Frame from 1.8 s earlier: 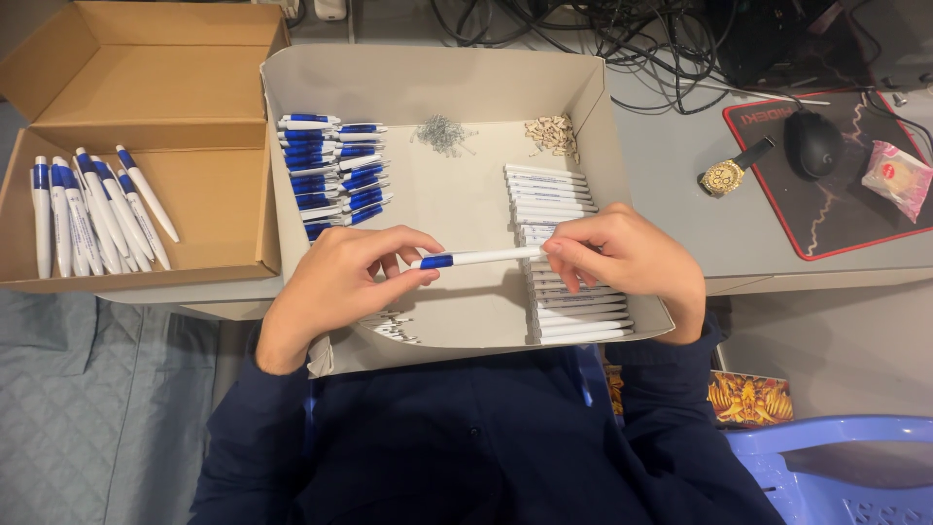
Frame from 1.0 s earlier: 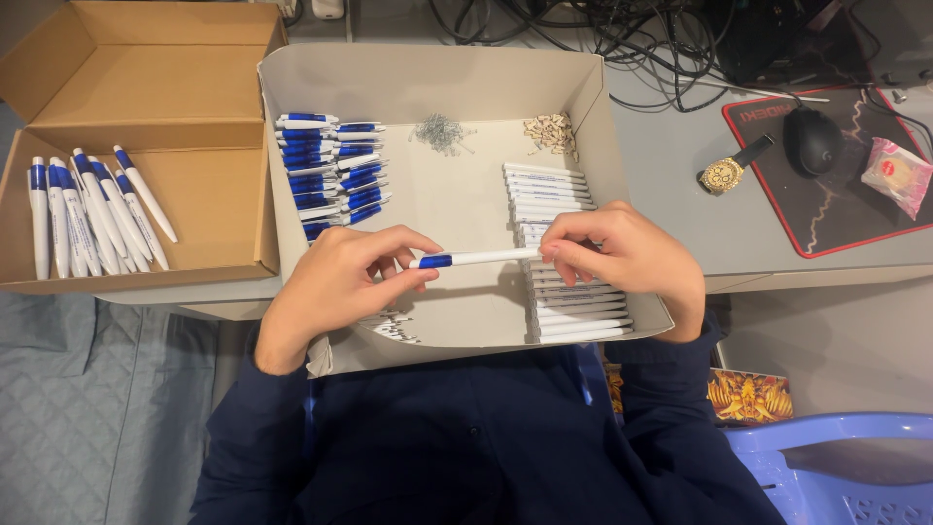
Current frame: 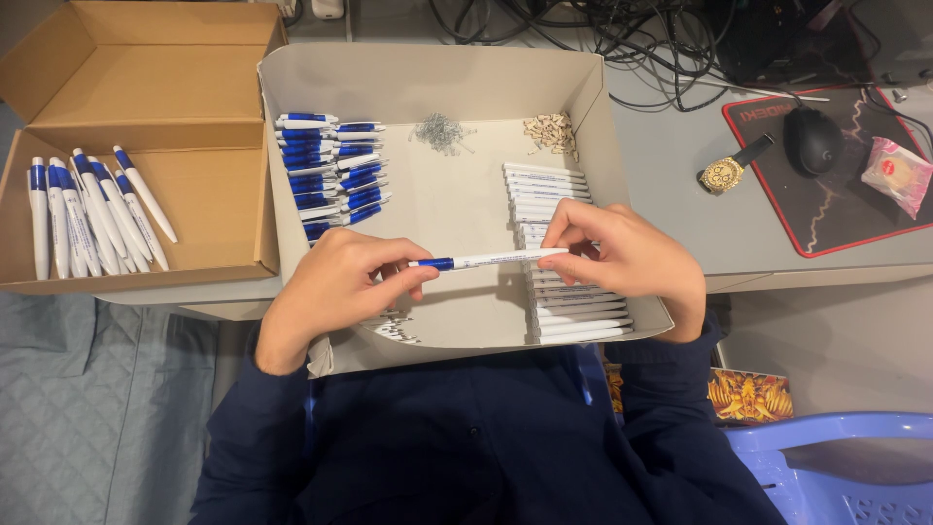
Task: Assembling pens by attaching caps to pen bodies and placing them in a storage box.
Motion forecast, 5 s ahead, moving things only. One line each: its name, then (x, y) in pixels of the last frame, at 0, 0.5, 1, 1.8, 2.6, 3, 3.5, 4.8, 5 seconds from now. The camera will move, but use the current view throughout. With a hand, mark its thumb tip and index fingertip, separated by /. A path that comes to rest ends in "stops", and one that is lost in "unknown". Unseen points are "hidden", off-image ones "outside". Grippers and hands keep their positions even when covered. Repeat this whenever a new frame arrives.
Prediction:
left hand: (427, 270)/(432, 276) (436, 287)/(441, 243) (432, 279)/(440, 260) (430, 274)/(434, 270) (423, 260)/(429, 280) (428, 262)/(440, 258) (429, 274)/(440, 253) (420, 266)/(436, 268) (422, 267)/(434, 273)
right hand: (550, 263)/(548, 253) (549, 256)/(548, 250) (555, 237)/(559, 267) (550, 247)/(555, 261) (547, 263)/(547, 251) (549, 255)/(549, 250) (554, 238)/(556, 266) (549, 258)/(545, 255) (546, 260)/(545, 252)

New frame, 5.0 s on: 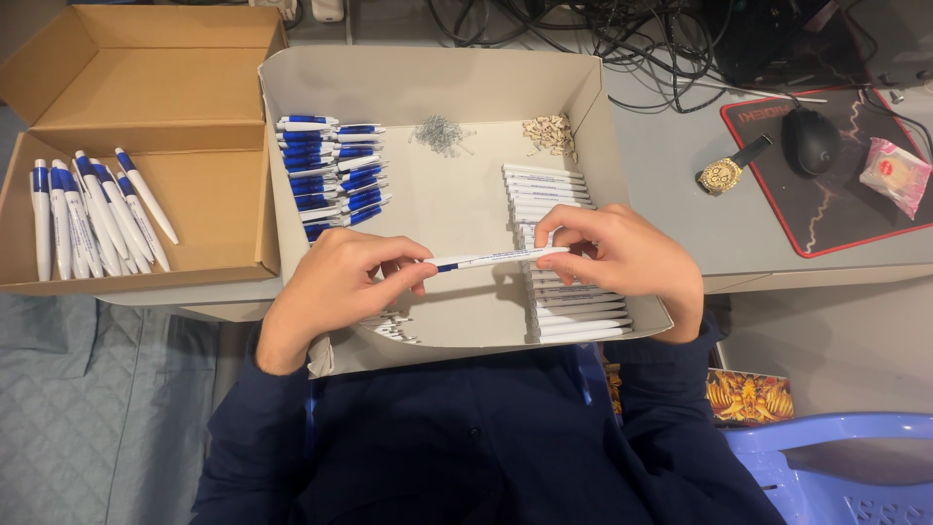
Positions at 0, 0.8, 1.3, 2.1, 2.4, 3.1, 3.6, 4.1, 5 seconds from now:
blue and white pen cap: (442, 264) (439, 262) (442, 262) (442, 262) (440, 255) (413, 189) (514, 91) (557, 102) (328, 113)
left hand: (422, 268)/(433, 274) (430, 276)/(437, 256) (425, 269)/(434, 266) (422, 260)/(430, 275) (416, 247)/(422, 276) (388, 210)/(394, 192) (494, 87)/(480, 81) (514, 83)/(529, 96) (276, 109)/(284, 126)
right hand: (545, 261)/(544, 252) (551, 237)/(552, 266) (551, 246)/(548, 259) (546, 258)/(543, 247) (550, 256)/(543, 245) stops

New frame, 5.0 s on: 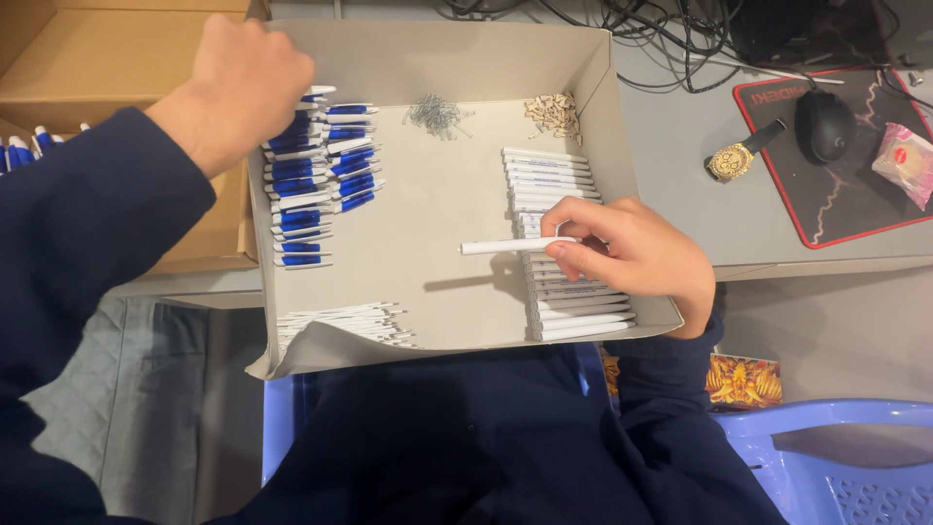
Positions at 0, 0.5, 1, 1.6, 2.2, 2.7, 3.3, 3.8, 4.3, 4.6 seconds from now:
white pen barrel: (516, 245) (516, 245) (518, 244) (517, 240) (535, 247) (559, 257) (543, 246) (553, 240) (562, 238) (565, 239)
blue and white pen cap: (316, 90) (305, 91) (311, 89) (298, 90) stops
thin white ink refill: hidden hidden hidden hidden hidden hidden (500, 247) (487, 247) (481, 240) (436, 243)
left hand: (258, 85)/(268, 103) (237, 92)/(255, 115) (244, 88)/(263, 108) (428, 244)/(437, 209) (425, 260)/(448, 265) (439, 268)/(535, 230) (437, 258)/(476, 244) (407, 265)/(433, 248) (396, 255)/(418, 239) (369, 253)/(379, 241)
right hand: (555, 246)/(553, 243) (553, 246)/(554, 245) (554, 246)/(555, 245) (553, 243)/(555, 241) (551, 250)/(553, 246) (546, 269)/(533, 247) (555, 248)/(515, 233) (559, 239)/(513, 242) (558, 238)/(524, 236) (558, 236)/(523, 232)

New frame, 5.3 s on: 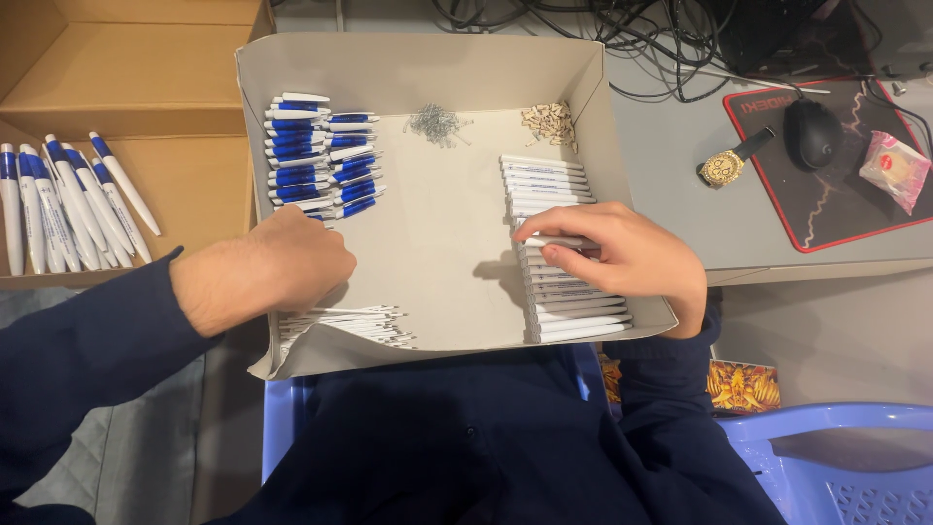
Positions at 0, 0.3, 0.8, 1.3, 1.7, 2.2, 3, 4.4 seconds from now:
white pen barrel: (558, 242) (558, 241) (554, 246) (554, 253) (547, 250) (546, 243) (543, 245) (548, 265)
left hand: (306, 281)/(314, 283) (293, 296)/(309, 286) (468, 276)/(474, 261) (490, 269)/(498, 282) (487, 266)/(490, 278) (475, 256)/(481, 268) (425, 119)/(409, 133) (143, 183)/(115, 183)
right hand: (548, 244)/(514, 238) (555, 241)/(511, 229) (546, 247)/(526, 242) (538, 258)/(520, 255) (547, 251)/(516, 243) (543, 247)/(525, 242) (546, 248)/(528, 244) (550, 268)/(539, 261)

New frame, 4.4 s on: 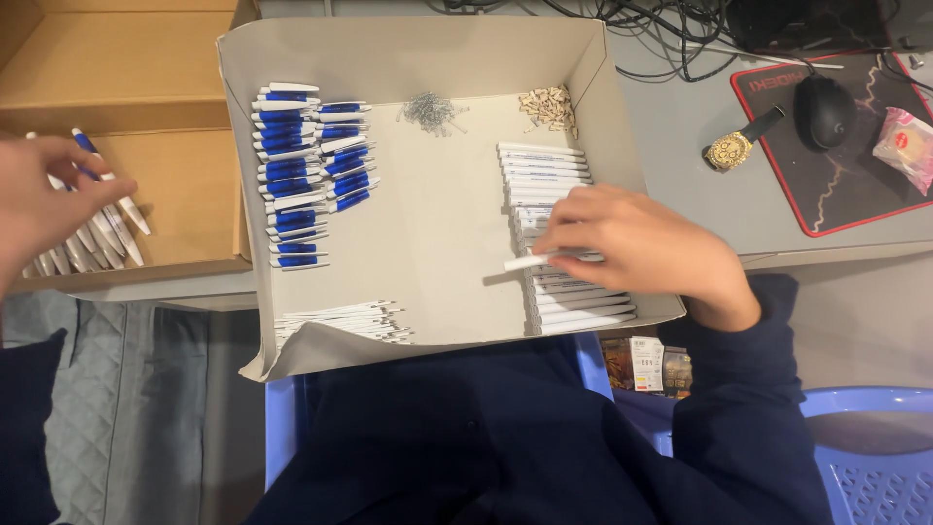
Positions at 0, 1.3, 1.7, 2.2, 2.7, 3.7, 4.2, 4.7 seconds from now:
white pen with blue grip: (114, 182) (114, 186) (123, 189) (103, 120) (393, 203) (487, 266) stops
left hand: (130, 181)/(102, 181) (115, 191)/(133, 179) (124, 194)/(139, 186) (124, 121)/(115, 104) (352, 238)/(394, 179) (454, 296)/(478, 247) (401, 281)/(424, 269) (410, 289)/(426, 268)
right hand: (550, 262)/(539, 255) (574, 311)/(596, 300) (569, 314)/(607, 300) (564, 300)/(555, 290) (554, 254)/(543, 268) (543, 254)/(518, 255) (546, 254)/(570, 282) (543, 245)/(560, 280)

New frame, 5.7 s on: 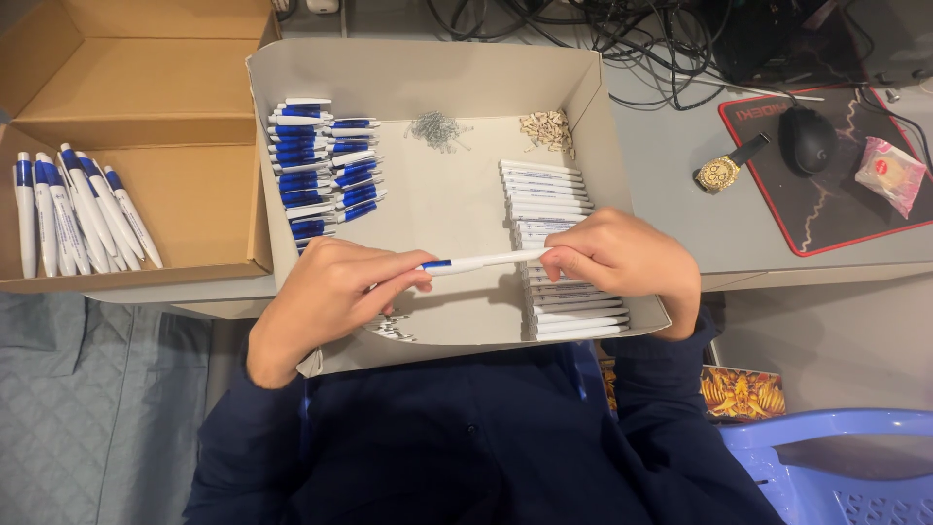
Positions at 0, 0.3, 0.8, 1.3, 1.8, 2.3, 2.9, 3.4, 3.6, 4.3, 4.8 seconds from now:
white pen with blue grip: (487, 261) (487, 263) (486, 262) (485, 261) (485, 262) (485, 263) (486, 259) (492, 249) (493, 245) (482, 238) (480, 230)
left hand: (416, 273)/(436, 264) (416, 274)/(438, 265) (420, 280)/(441, 261) (423, 282)/(442, 262) (425, 285)/(441, 263) (426, 285)/(440, 266) (423, 281)/(439, 270) (423, 265)/(435, 279) (424, 261)/(435, 278) (430, 266)/(440, 240) (424, 253)/(439, 226)
right hand: (545, 250)/(559, 279) (544, 255)/(557, 283) (544, 250)/(556, 284) (544, 244)/(561, 277) (541, 244)/(567, 277) (543, 248)/(539, 271) (543, 253)/(525, 252) (548, 243)/(526, 241) (551, 234)/(530, 235) (535, 220)/(513, 223) (543, 223)/(520, 231)

